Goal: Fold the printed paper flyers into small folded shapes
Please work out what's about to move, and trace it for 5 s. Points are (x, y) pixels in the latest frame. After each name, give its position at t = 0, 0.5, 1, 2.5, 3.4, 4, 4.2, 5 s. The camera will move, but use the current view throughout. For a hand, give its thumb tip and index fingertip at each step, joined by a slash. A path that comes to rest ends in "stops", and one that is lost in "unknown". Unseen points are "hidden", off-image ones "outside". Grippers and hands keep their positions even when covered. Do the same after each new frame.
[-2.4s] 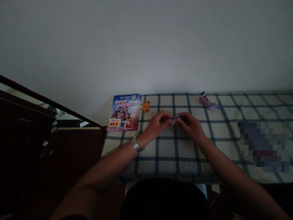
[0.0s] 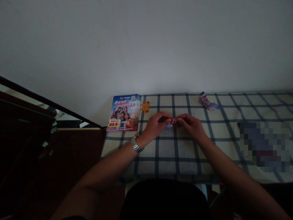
small folded printed paper flyer: (171, 123) (172, 123) (172, 124) (173, 131) (174, 127) stops
left hand: (172, 119)/(172, 119) (172, 120)/(173, 119) (173, 120)/(171, 119) (176, 126)/(175, 126) (175, 123)/(172, 124) (173, 120)/(171, 122) (172, 119)/(170, 121) (174, 121)/(171, 123)
right hand: (178, 119)/(176, 120) (179, 118)/(177, 121) (178, 117)/(176, 120) (178, 122)/(179, 129) (175, 123)/(175, 126) (173, 125)/(172, 128) stops

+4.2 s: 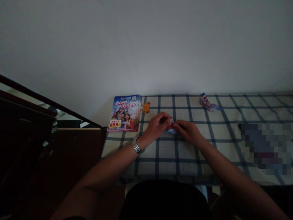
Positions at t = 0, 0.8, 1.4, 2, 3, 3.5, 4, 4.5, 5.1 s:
right hand: (173, 125)/(171, 130) (174, 127)/(171, 130) (175, 125)/(173, 129) (175, 124)/(173, 127) (176, 124)/(174, 127) stops

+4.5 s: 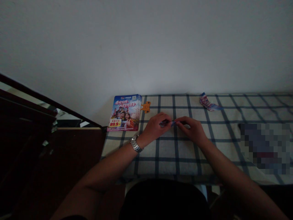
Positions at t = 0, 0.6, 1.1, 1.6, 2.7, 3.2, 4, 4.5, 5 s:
left hand: (171, 123)/(171, 124) (172, 124)/(172, 124) (172, 124)/(172, 124) (172, 124)/(172, 124) (170, 122)/(170, 120) (169, 120)/(168, 119) (174, 126)/(175, 123) (175, 127)/(174, 123) (176, 128)/(176, 119)
right hand: (177, 124)/(175, 123) (176, 125)/(174, 124) (176, 125)/(173, 123) (177, 125)/(174, 124) (178, 121)/(178, 118) (176, 124)/(177, 117) (178, 122)/(178, 119) (176, 125)/(176, 118) (175, 125)/(176, 116)

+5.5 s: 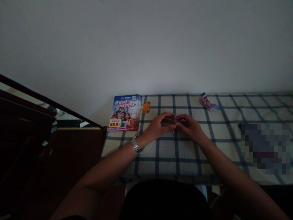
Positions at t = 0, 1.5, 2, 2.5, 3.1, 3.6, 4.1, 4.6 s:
left hand: (176, 128)/(175, 117) (173, 123)/(174, 116) (174, 125)/(174, 116) (175, 127)/(176, 119) (173, 124)/(175, 118) (170, 122)/(173, 116) (168, 123)/(172, 118) (172, 121)/(174, 116)

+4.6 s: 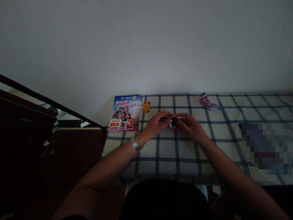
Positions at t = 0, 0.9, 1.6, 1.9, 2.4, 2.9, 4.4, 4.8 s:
right hand: (178, 122)/(175, 116) (179, 121)/(177, 117) (177, 123)/(176, 120) (174, 127)/(177, 118) stops

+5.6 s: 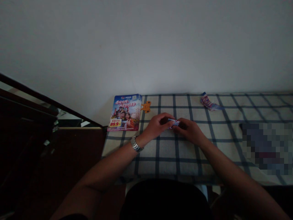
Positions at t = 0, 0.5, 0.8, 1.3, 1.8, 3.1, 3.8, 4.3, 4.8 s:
right hand: (173, 127)/(174, 128) (172, 129)/(173, 130) (175, 125)/(176, 132) (177, 121)/(176, 128) (174, 125)/(173, 126) (174, 125)/(174, 128) (176, 122)/(176, 122) stops

